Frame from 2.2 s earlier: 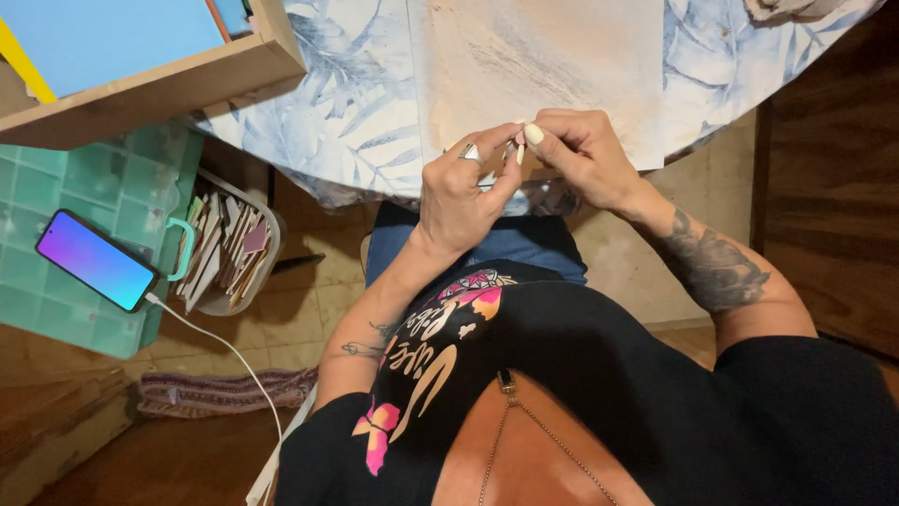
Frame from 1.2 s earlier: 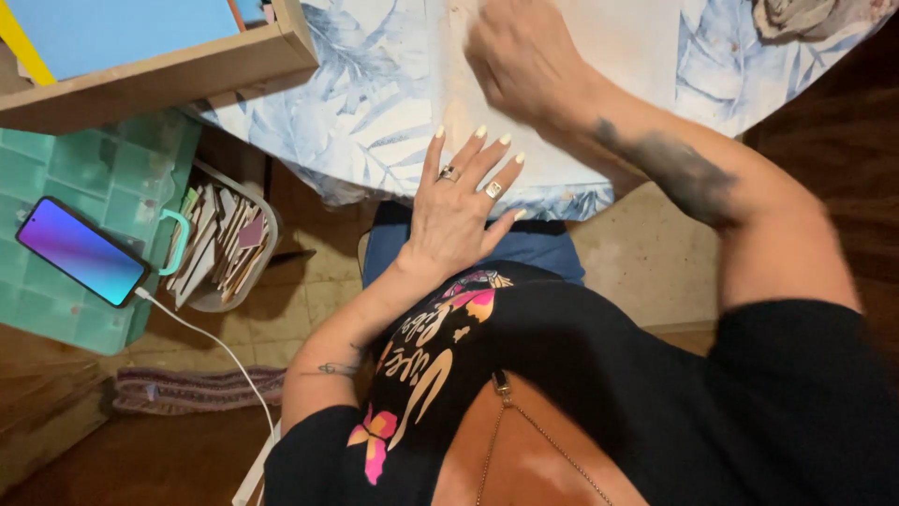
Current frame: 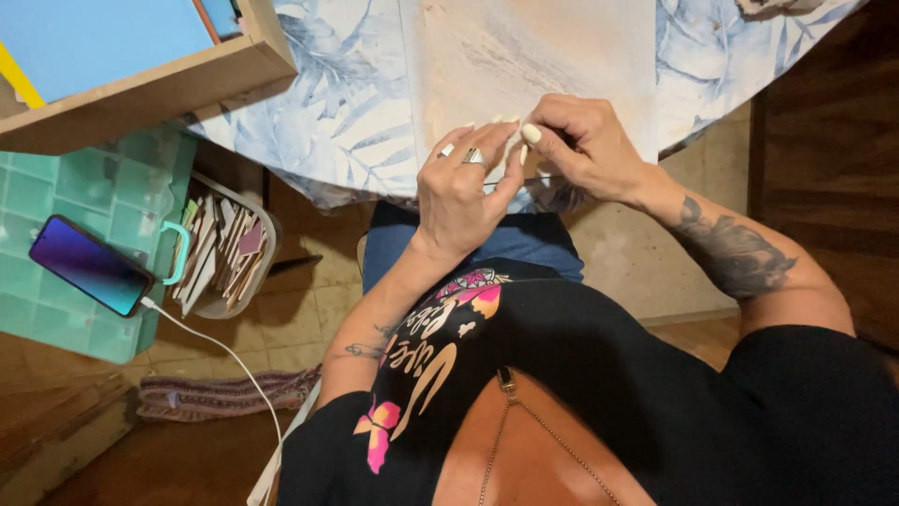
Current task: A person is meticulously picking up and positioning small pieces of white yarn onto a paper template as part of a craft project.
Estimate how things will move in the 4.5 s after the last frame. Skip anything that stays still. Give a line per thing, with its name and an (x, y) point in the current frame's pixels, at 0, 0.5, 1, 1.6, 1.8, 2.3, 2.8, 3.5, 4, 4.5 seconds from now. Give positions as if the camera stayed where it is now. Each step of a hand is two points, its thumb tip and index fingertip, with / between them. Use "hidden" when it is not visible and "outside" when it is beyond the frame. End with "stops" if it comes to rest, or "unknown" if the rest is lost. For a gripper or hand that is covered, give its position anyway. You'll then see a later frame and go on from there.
small pink mosaic tile: (517, 131) hidden hidden (504, 130) (508, 134) (501, 142) (502, 142) hidden hidden hidden
left hand: (518, 154)/(515, 128) (506, 200)/(499, 149) (509, 195)/(501, 145) (506, 148)/(500, 112) (509, 155)/(509, 116) (505, 157)/(501, 126) (499, 157)/(503, 128) (505, 190)/(501, 152) (504, 205)/(499, 154) (504, 215)/(499, 156)
right hand: (525, 134)/(535, 146) (462, 72)/(481, 83) (619, 128)/(613, 113) (507, 124)/(514, 161) (510, 127)/(512, 160) (508, 135)/(507, 167) (515, 138)/(514, 181) (573, 148)/(591, 151) (449, 37)/(467, 42) (489, 87)/(516, 89)

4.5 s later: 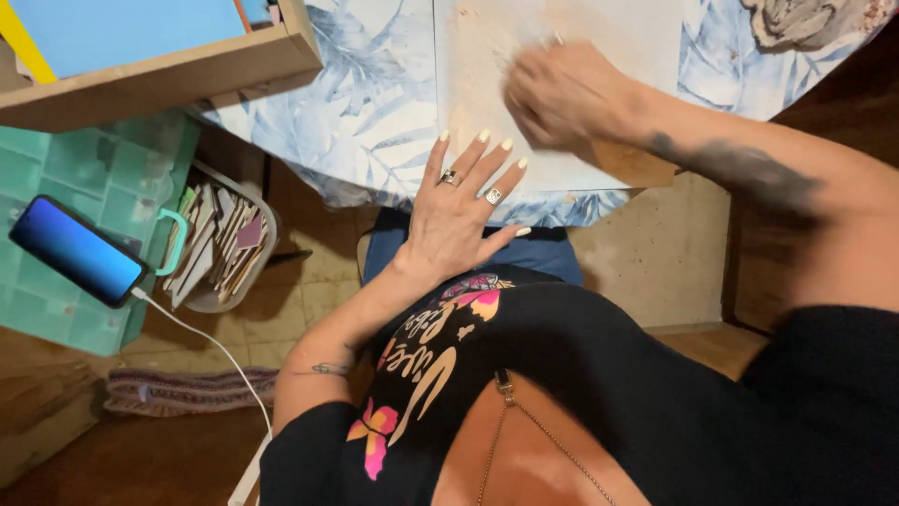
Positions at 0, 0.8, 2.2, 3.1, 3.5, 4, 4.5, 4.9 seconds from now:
small pink mosaic tile: hidden (551, 130) (543, 138) (533, 143) (532, 148) (532, 157) hidden hidden
left hand: (523, 226)/(523, 168) (543, 162)/(551, 113) (531, 159)/(539, 127) (526, 159)/(530, 132) (530, 160)/(535, 132) (529, 169)/(540, 140) (520, 180)/(520, 146) (512, 207)/(514, 176)
right hand: (515, 98)/(541, 102) (558, 133)/(552, 153) (547, 142)/(544, 168) (543, 144)/(527, 158) (537, 143)/(530, 168) (537, 149)/(530, 174) (532, 136)/(541, 156) (494, 57)/(507, 72)

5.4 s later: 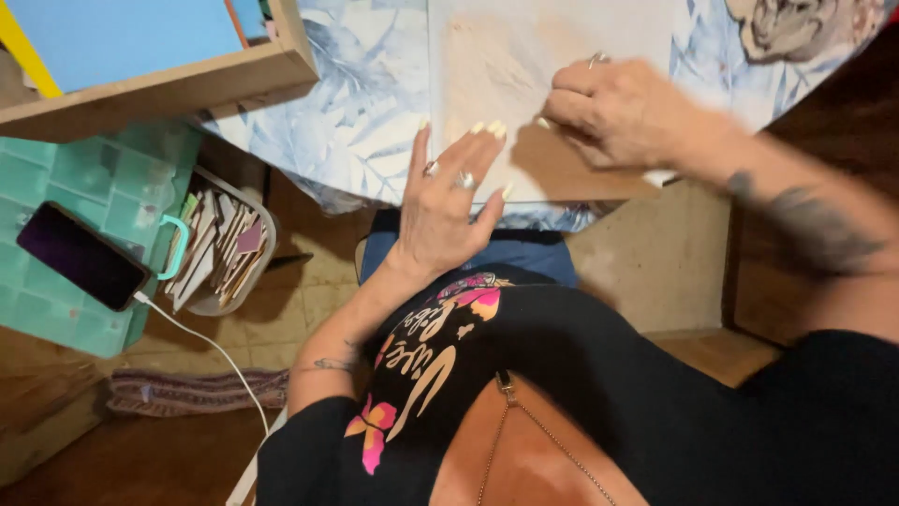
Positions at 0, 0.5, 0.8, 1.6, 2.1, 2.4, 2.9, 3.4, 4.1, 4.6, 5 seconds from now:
small pink mosaic tile: hidden (499, 21) (506, 8) (521, 30) (523, 44) (525, 47) (519, 61) hidden hidden hidden hidden
left hand: (502, 186)/(502, 137) (491, 49)/(492, 5) (494, 40)/outside (508, 56)/(510, 20) (512, 66)/(515, 33) (513, 66)/(517, 36) (513, 83)/(511, 51) (500, 210)/(499, 173) (495, 226)/(496, 178) (495, 227)/(498, 177) (504, 224)/(502, 172)
right hand: (567, 128)/(566, 117) (504, 9)/(515, 52) (522, 5)/(527, 50) (524, 19)/(538, 47) (527, 30)/(542, 67) (536, 25)/(545, 79) (520, 56)/(535, 97) (580, 177)/(589, 172) (556, 177)/(562, 163) (449, 73)/(476, 78) (622, 164)/(618, 160)

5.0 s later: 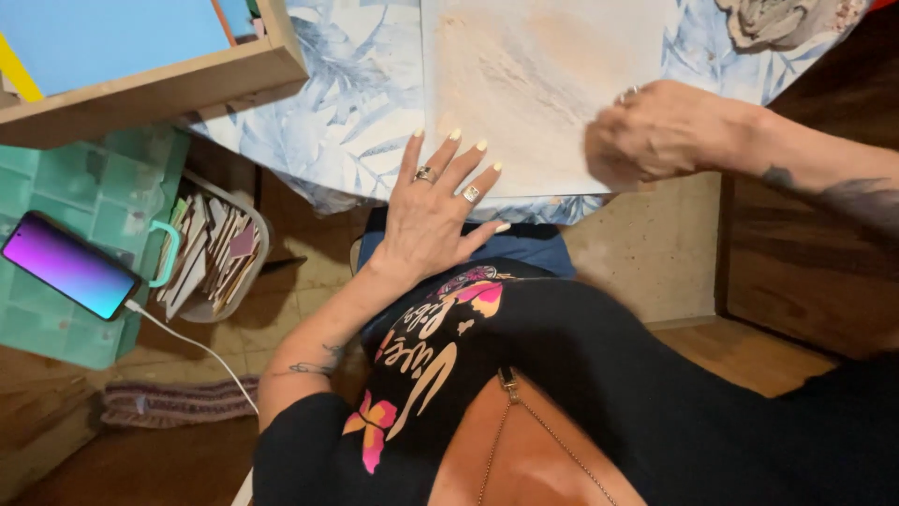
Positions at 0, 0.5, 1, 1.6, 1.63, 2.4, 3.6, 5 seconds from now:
left hand: (503, 218)/(500, 165) (508, 162)/(514, 122) (501, 161)/(509, 128) (502, 165)/(508, 132) (503, 164)/(508, 132) (498, 161)/(503, 136) (497, 165)/(495, 140) (493, 223)/(489, 182)
right hand: (619, 155)/(615, 152) (521, 135)/(521, 161) (519, 133)/(524, 169) (517, 153)/(514, 167) (515, 155)/(515, 167) (513, 144)/(524, 167) (508, 142)/(514, 168) (475, 106)/(499, 115)

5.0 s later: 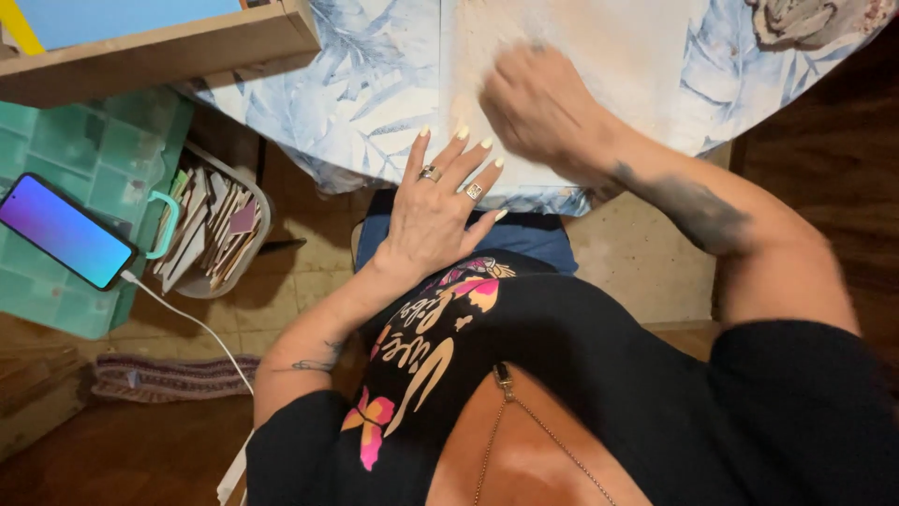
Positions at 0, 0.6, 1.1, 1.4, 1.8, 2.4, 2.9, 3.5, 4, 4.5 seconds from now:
small pink mosaic tile: hidden hidden hidden hidden hidden hidden (543, 140) (529, 144) (529, 134) (528, 122)
left hand: (499, 210)/(497, 167) (495, 217)/(497, 167) (500, 214)/(498, 164) (497, 212)/(499, 163) (491, 216)/(498, 166) (495, 216)/(498, 168) (530, 162)/(538, 128) (519, 158)/(524, 134) (499, 176)/(503, 140) (520, 147)/(534, 96)
right hand: (487, 87)/(511, 99) (464, 56)/(490, 64) (582, 140)/(597, 146) (575, 136)/(589, 161) (558, 142)/(565, 155) (619, 141)/(641, 135) (549, 136)/(542, 158) (540, 130)/(540, 152) (581, 159)/(577, 138) (531, 117)/(528, 146)

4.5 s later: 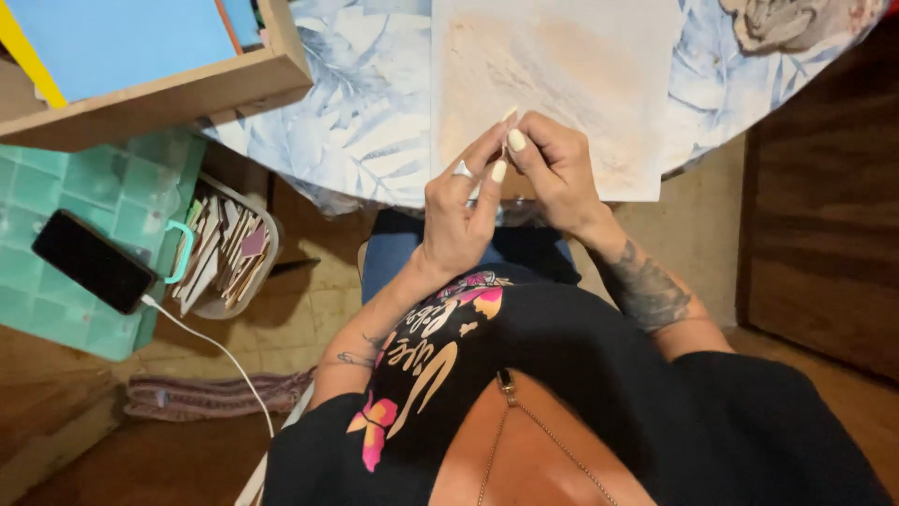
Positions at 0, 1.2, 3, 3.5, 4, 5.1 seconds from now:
small pink mosaic tile: (506, 142) hidden hidden hidden hidden outside
left hand: (499, 166)/(508, 118) (444, 119)/(458, 88) (440, 112)/(445, 86) (439, 115)/(442, 91) (438, 110)/(444, 83) (505, 95)/(500, 124)
right hand: (510, 137)/(510, 164) outside unknown

